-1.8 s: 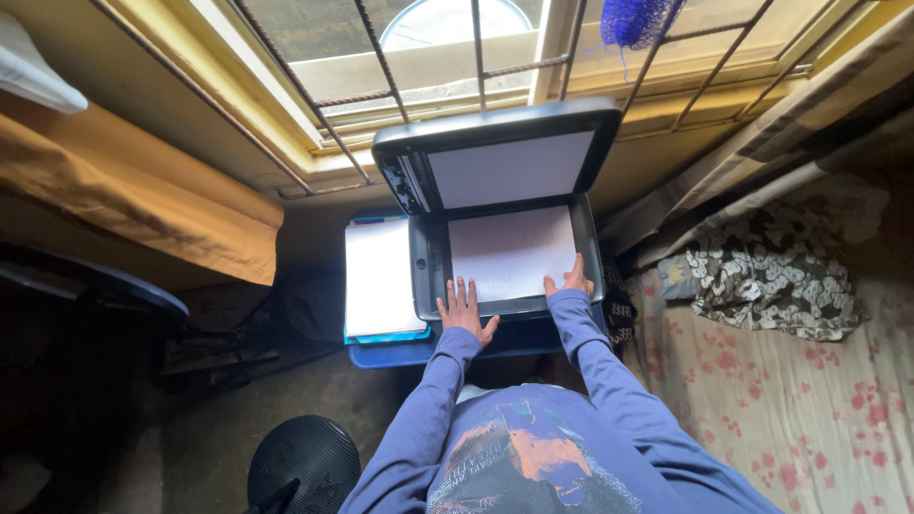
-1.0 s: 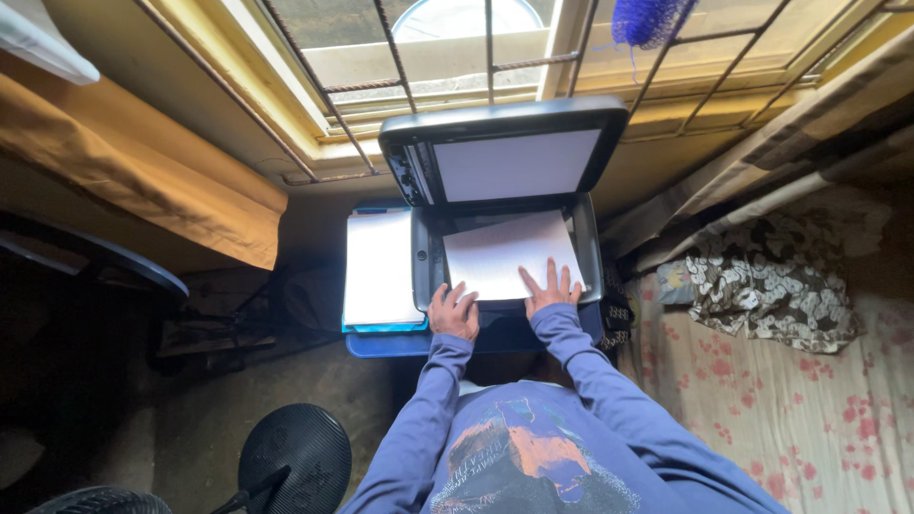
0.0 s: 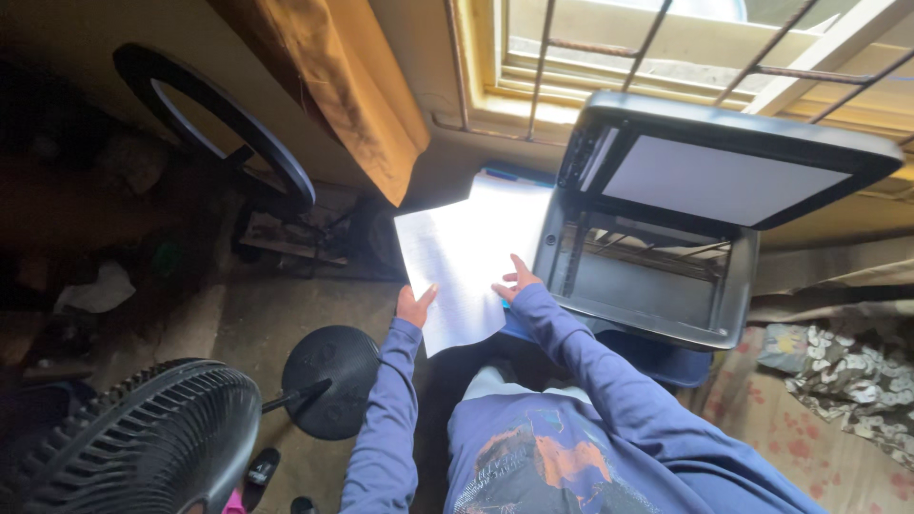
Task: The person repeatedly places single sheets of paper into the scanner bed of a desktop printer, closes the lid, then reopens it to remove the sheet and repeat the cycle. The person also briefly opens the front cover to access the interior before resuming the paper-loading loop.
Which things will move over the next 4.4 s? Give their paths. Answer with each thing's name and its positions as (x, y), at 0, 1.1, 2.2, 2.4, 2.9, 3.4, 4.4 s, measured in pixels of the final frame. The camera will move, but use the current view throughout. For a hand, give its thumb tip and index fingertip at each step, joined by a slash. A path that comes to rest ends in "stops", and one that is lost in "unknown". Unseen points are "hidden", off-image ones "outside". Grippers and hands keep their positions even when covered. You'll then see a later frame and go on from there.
black scanner lid: (721, 168) (721, 168) (721, 168) (721, 168) (710, 161) (703, 206) (651, 260)
white paper sheet: (454, 274) (488, 232) (517, 239) stops
left hand: (437, 285)/(430, 289) (454, 230)/(453, 208) (523, 207)/(506, 184) (567, 159)/(549, 134) (616, 113)/(594, 97) (589, 182)/(570, 165) (570, 293)/(538, 266)
right hand: (496, 287)/(516, 256) (482, 256)/(504, 228) (678, 286)/(673, 276) (818, 256)/(843, 244) (894, 149)/outside (866, 236)/(879, 227) (752, 328)/(777, 309)

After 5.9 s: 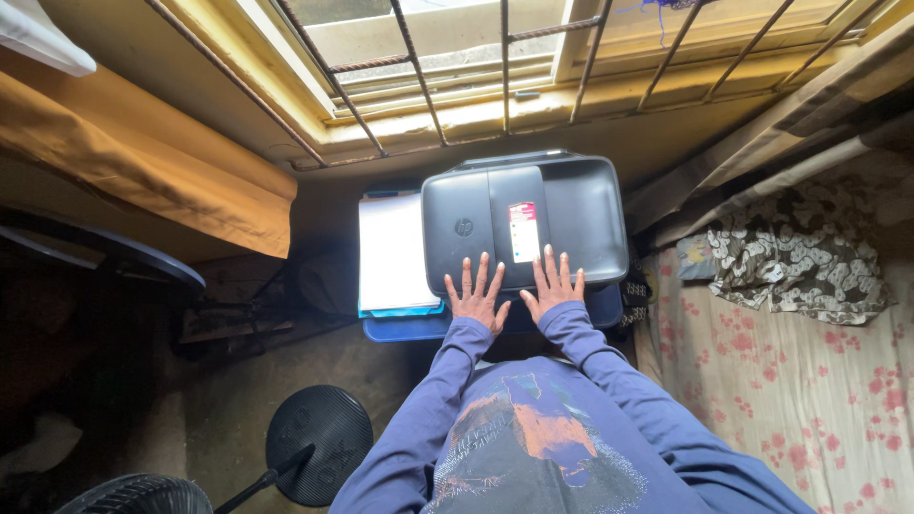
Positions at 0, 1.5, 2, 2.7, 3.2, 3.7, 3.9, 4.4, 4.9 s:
black scanner lid: (524, 226) (525, 225) (528, 208) (523, 152) (517, 130) (519, 131) stops
left hand: (509, 305)/(502, 265) (422, 256)/(414, 258) (401, 241)/(397, 238) (405, 178)/(381, 160) (418, 149)/(384, 123) (433, 154)/(389, 130) (432, 166)/(393, 147) (436, 251)/(426, 251) (432, 258)/(428, 255)
right hand: (523, 293)/(537, 255) (623, 248)/(635, 249) (650, 220)/(653, 220) (638, 135)/(655, 117) (618, 116)/(663, 67) (605, 134)/(663, 89) (594, 147)/(644, 121) (612, 148)/(588, 162) (588, 162)/(558, 164)

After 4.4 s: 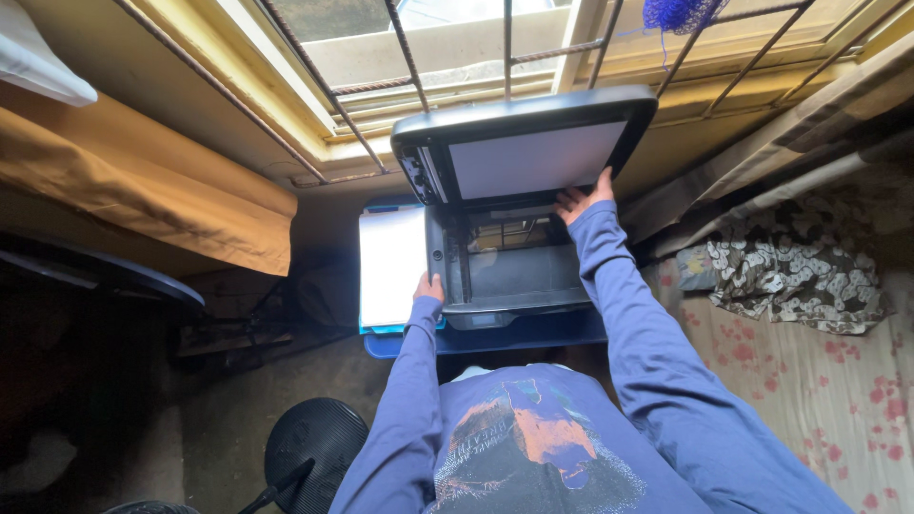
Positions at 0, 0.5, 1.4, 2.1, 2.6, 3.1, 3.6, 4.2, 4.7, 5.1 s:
white paper sheet: (393, 267) (393, 267) (393, 267) (393, 267) (393, 267) (393, 267) (393, 267) (382, 259) (371, 258) (384, 264)
left hand: (439, 267)/(429, 265) (436, 274)/(431, 270) (435, 275)/(432, 272) (434, 272)/(429, 269) (433, 284)/(425, 273) (412, 305)/(417, 306) (364, 307)/(348, 314) (358, 312)/(350, 314) (342, 297)/(333, 295) (380, 285)/(367, 267)
right hand: (615, 166)/(591, 178) (592, 180)/(561, 180) (605, 247)/(629, 233) (602, 248)/(629, 244) (590, 269)/(630, 254) (480, 272)/(486, 249) (385, 327)/(379, 302) (397, 329)/(394, 301) (379, 327)/(380, 298) (418, 280)/(416, 282)

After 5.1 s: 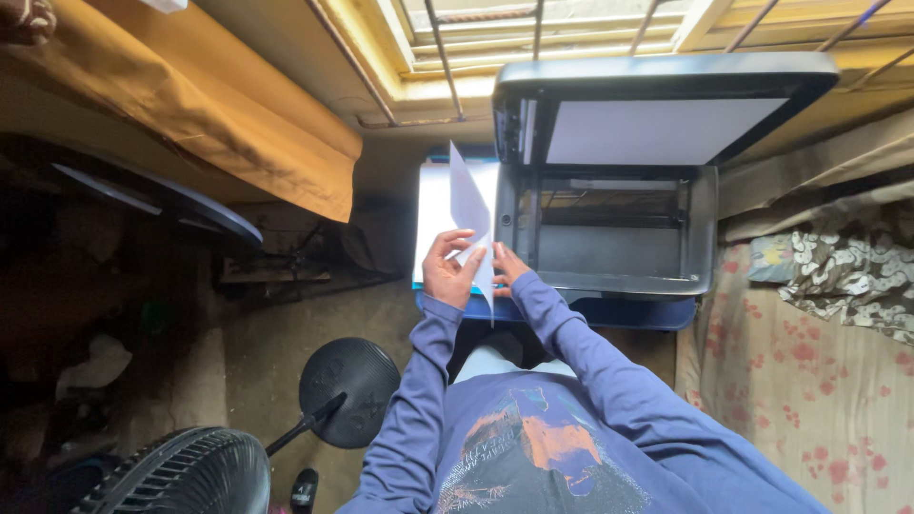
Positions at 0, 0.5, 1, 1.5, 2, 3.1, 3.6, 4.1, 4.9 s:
white paper sheet: (471, 228) (564, 287) (598, 255) (607, 235) (617, 229) stops
left hand: (482, 256)/(469, 235) (535, 245)/(528, 213) (556, 270)/(533, 231) (583, 278)/(571, 241) (599, 292)/(588, 255) (588, 285)/(576, 250) (591, 285)/(580, 249) (596, 286)/(586, 249) (608, 300)/(601, 262)
right hand: (496, 248)/(489, 249) (630, 263)/(610, 256) (665, 268)/(701, 242) (637, 261)/(659, 227) (635, 253)/(656, 217) (630, 250)/(648, 213) (633, 254)/(649, 217) (629, 256)/(645, 220) (626, 282)/(643, 247)

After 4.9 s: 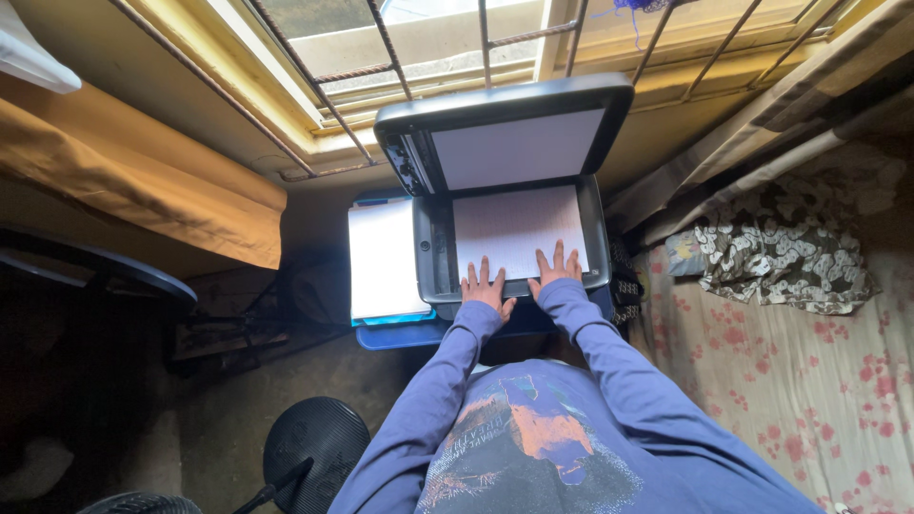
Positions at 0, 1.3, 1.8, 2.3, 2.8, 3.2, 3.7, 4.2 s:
white paper sheet: (386, 258) (386, 258) (386, 258) (386, 258) (386, 258) (383, 259) (376, 255) (365, 270)
left hand: (512, 302)/(502, 269) (509, 315)/(498, 279) (436, 307)/(414, 283) (367, 311)/(346, 307) (359, 310)/(348, 311) (354, 304)/(350, 311) (353, 296)/(353, 301) (303, 319)/(337, 303)
right hand: (531, 283)/(540, 250) (529, 287)/(538, 259) (441, 295)/(441, 267) (379, 319)/(373, 291) (392, 330)/(389, 300) (387, 328)/(385, 297) (369, 320)/(366, 290) (413, 294)/(396, 292)

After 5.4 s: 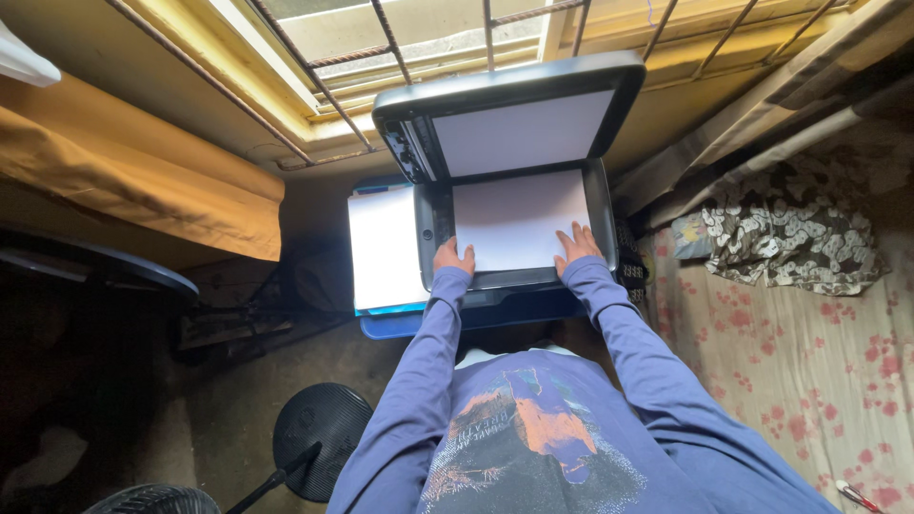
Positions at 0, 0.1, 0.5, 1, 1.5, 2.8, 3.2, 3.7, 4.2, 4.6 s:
left hand: (470, 246)/(455, 236) (471, 247)/(455, 237) (477, 254)/(458, 240) (480, 264)/(463, 243) (497, 273)/(487, 240) (504, 279)/(495, 244) (503, 279)/(494, 244) (502, 279)/(494, 245) (468, 270)/(451, 245) (399, 290)/(379, 274)
right hand: (556, 258)/(559, 230) (556, 256)/(559, 228) (558, 249)/(565, 221) (556, 256)/(563, 225) (548, 256)/(557, 223) (550, 256)/(559, 223) (548, 255)/(558, 222) (549, 255)/(558, 224) (504, 262)/(508, 226) (416, 298)/(405, 268)

